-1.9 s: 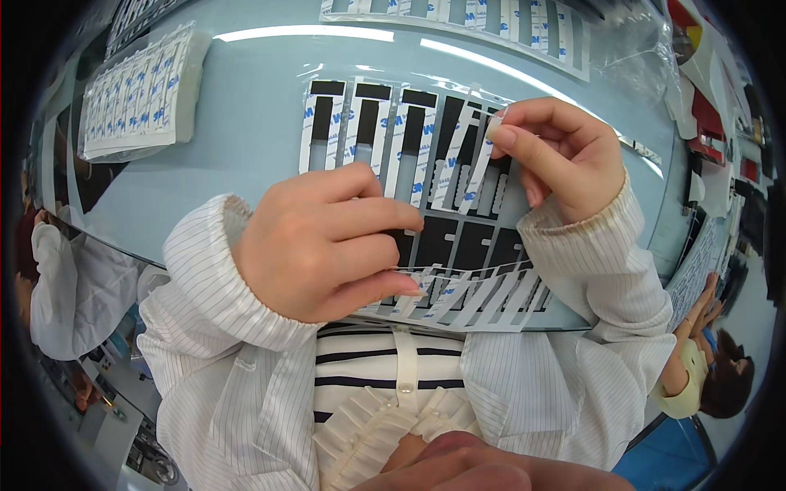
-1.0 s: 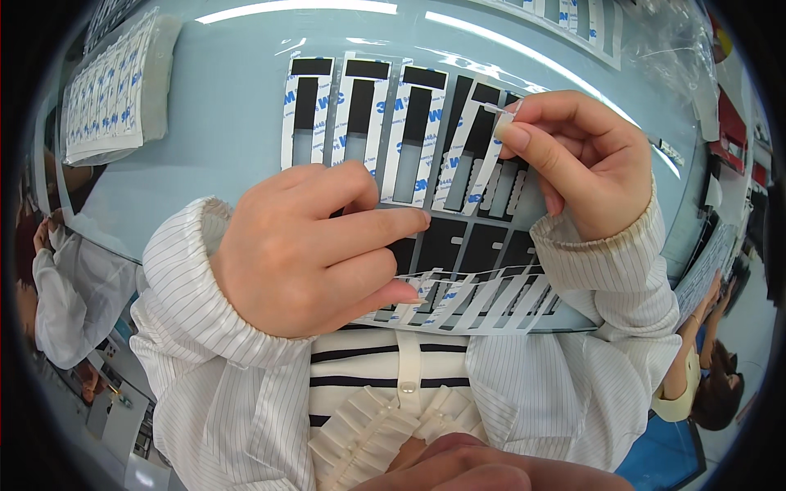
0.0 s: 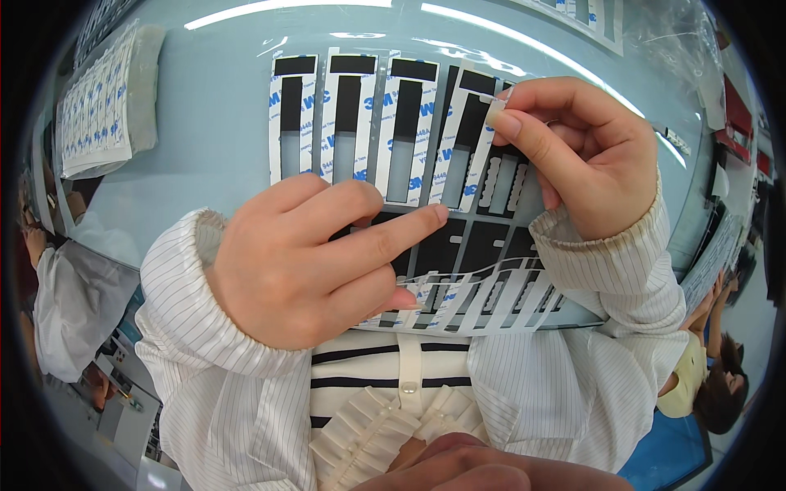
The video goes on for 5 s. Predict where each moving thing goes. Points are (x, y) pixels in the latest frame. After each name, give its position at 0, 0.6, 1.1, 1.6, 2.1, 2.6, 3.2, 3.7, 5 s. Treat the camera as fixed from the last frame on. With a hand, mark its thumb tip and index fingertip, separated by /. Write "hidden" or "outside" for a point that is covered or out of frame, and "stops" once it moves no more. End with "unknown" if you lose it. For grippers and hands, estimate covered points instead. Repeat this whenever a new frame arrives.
translucent sticker backing sheet: (473, 302) (472, 306) (465, 306) (466, 305) (466, 304) (464, 302) (452, 296) (451, 296) (461, 319)
white 3M adhesive frame: (464, 147) (466, 148) (468, 147) (460, 145) (464, 142) (458, 140) (451, 133) stops
left hand: (388, 292)/(336, 277) (414, 287)/(343, 282) (409, 282)/(346, 280) unknown
right hand: (505, 122)/(499, 104) (504, 127)/(501, 106) (511, 130)/(511, 110) (502, 125)/(504, 111) (511, 118)/(513, 104) (502, 110)/(504, 99) (516, 108)/(528, 73) (485, 163)/(483, 91) (528, 303)/(517, 279)

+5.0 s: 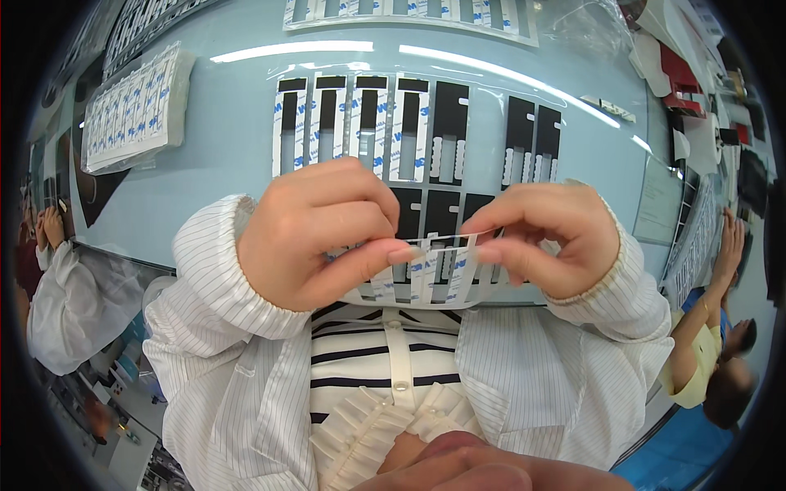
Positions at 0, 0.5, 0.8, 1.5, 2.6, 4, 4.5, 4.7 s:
translucent sticker backing sheet: (430, 273) (452, 297) (446, 306) (452, 239) (464, 261) stops
white 3M adhesive frame: (442, 273) (474, 297) (474, 301) (460, 279) (461, 149) stops
left hand: (394, 261)/(371, 247) (428, 286)/(436, 261) (427, 300)/(440, 285) (406, 203)/(374, 208) (399, 267)/(367, 245) (391, 262)/(360, 244) stops
right hand: (490, 255)/(474, 232) (476, 260)/(463, 269) (476, 256)/(457, 251) (504, 293)/(497, 294) (485, 133)/(481, 126) (480, 137)/(481, 121) stops

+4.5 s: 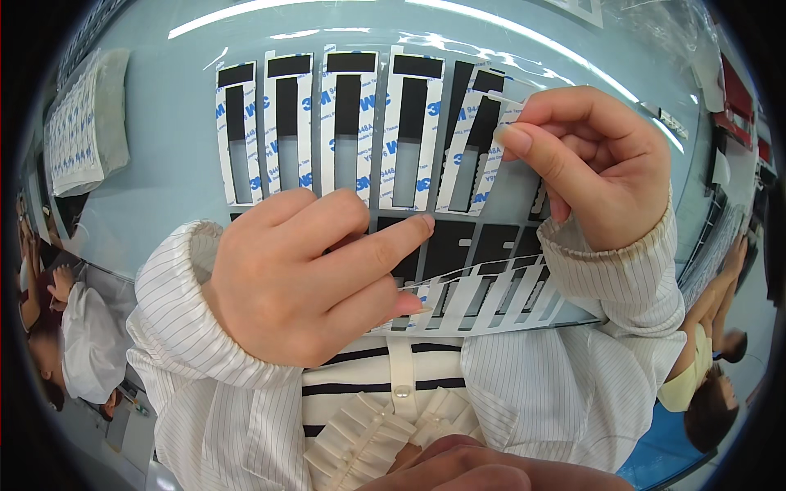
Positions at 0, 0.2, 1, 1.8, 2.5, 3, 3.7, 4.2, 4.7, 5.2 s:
translucent sticker backing sheet: (467, 301) (466, 303) (465, 302) (461, 312) (474, 315) (484, 310) (452, 304) (443, 303) stops
white 3M adhesive frame: (474, 145) (472, 145) (477, 145) (471, 149) (477, 146) (484, 138) (458, 134) stops
left hand: (384, 294)/(341, 285) (386, 296)/(339, 289) (414, 297)/(339, 292) (415, 288)/(346, 284) (425, 294)/(356, 287) (436, 291)/(360, 285) (399, 280)/(346, 271) (386, 277)/(343, 267) (395, 277)/(353, 264) (396, 274)/(362, 261)
right hand: (513, 143)/(513, 114) (511, 142)/(512, 114) (513, 143)/(517, 116) (514, 148)/(523, 124) (519, 134)/(522, 118) (525, 128)/(529, 111) (518, 132)/(534, 87) (476, 174)/(476, 86) (470, 195)/(486, 77) (453, 236)/(459, 115)

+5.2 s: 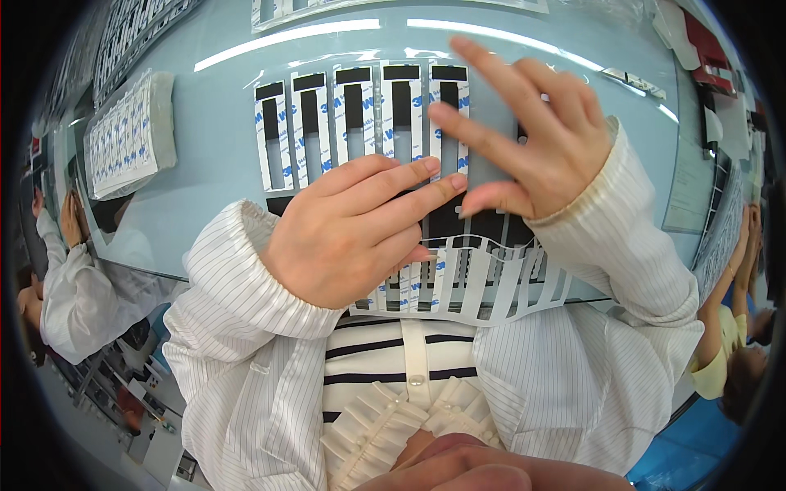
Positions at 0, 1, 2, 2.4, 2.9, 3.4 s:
translucent sticker backing sheet: (461, 279) (490, 301) (509, 276) (518, 267) (545, 286) (539, 278)
white 3M adhesive frame: hidden (511, 307) (525, 291) (657, 323) (558, 139) (537, 133)
left hand: (414, 251)/(383, 239) (459, 308)/(453, 283) (481, 250)/(463, 253) (484, 246)/(458, 242) (495, 264)/(476, 260) (467, 260)/(458, 251)
right hand: (457, 208)/(450, 107) (539, 261)/(525, 264) (557, 291)/(562, 293) (681, 314)/(688, 290) (584, 120)/(574, 106) (561, 125)/(555, 112)

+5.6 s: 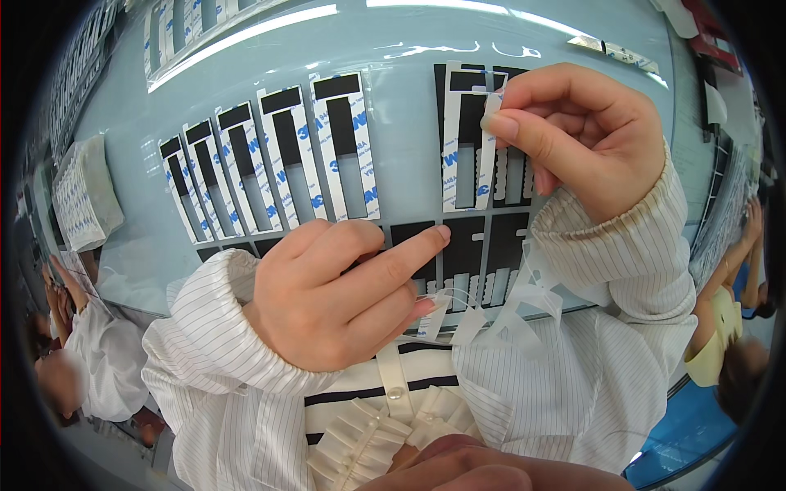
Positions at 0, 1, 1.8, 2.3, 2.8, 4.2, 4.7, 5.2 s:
left hand: (395, 292)/(377, 292) (402, 285)/(402, 258) (398, 287)/(377, 289) (394, 292)/(382, 288) (395, 291)/(382, 287) (404, 286)/(397, 273) (405, 284)/(408, 263) (411, 280)/(415, 259)

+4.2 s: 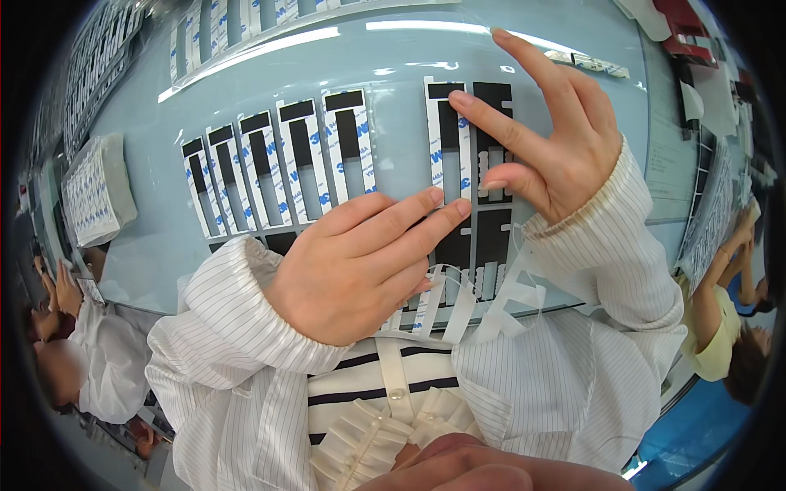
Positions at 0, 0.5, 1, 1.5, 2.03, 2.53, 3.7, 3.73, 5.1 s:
translucent sticker backing sheet: (464, 309) (463, 305) (463, 308) (454, 283) (455, 306) (445, 295) (532, 323) (534, 322) (535, 309)
white 3M adhesive frame: hidden hidden hidden (425, 295) (465, 306) (460, 289) (510, 142) stops
left hand: (399, 282)/(393, 269) (400, 281)/(403, 259) (406, 277)/(409, 255) (412, 261)/(386, 259) (430, 303)/(427, 281) (434, 290)/(426, 269) (452, 299)/(435, 291) (454, 296)/(438, 288) (452, 276)/(414, 275)
right hand: (480, 189)/(468, 97) (466, 180)/(455, 76) (467, 269)/(447, 172) (551, 315)/(522, 232) (478, 266)/(466, 264) (494, 279)/(484, 248) (531, 120)/(527, 104) (532, 120)/(527, 104) (535, 125)/(527, 103)

